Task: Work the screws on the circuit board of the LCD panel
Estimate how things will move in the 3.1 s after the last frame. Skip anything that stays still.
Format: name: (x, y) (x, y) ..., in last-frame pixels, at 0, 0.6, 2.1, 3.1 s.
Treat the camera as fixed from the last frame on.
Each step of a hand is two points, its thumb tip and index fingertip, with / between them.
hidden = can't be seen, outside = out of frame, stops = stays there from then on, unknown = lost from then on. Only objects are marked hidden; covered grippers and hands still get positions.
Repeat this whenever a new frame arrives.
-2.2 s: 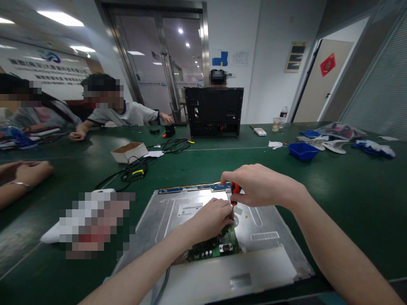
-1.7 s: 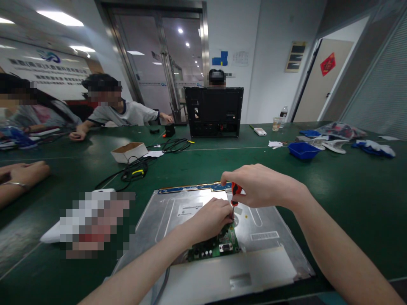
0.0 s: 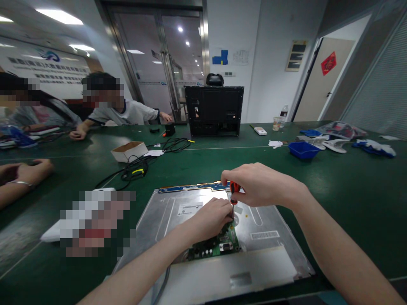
orange and black screwdriver: (234, 196) (236, 192) (248, 183) (292, 219)
left hand: (229, 217)/(230, 221) (229, 217)/(231, 221) (199, 204)/(195, 206) (236, 250)/(244, 256)
right hand: (235, 194)/(227, 190) (233, 193)/(229, 184) (245, 183)/(241, 172) (296, 215)/(294, 212)

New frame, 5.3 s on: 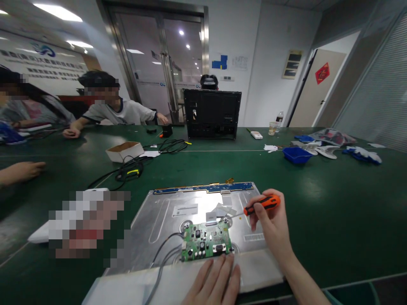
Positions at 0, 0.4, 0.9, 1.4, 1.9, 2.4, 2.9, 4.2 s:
orange and black screwdriver: (254, 208) (251, 210) (250, 212) (248, 214) (247, 215) (243, 220) (239, 220) (238, 221)
right hand: (255, 203)/(262, 198) (247, 210)/(257, 189) (246, 211)/(256, 187) (244, 213)/(253, 189) (243, 217)/(251, 190) (237, 227)/(243, 195) (233, 227)/(240, 194) (239, 229)/(239, 202)

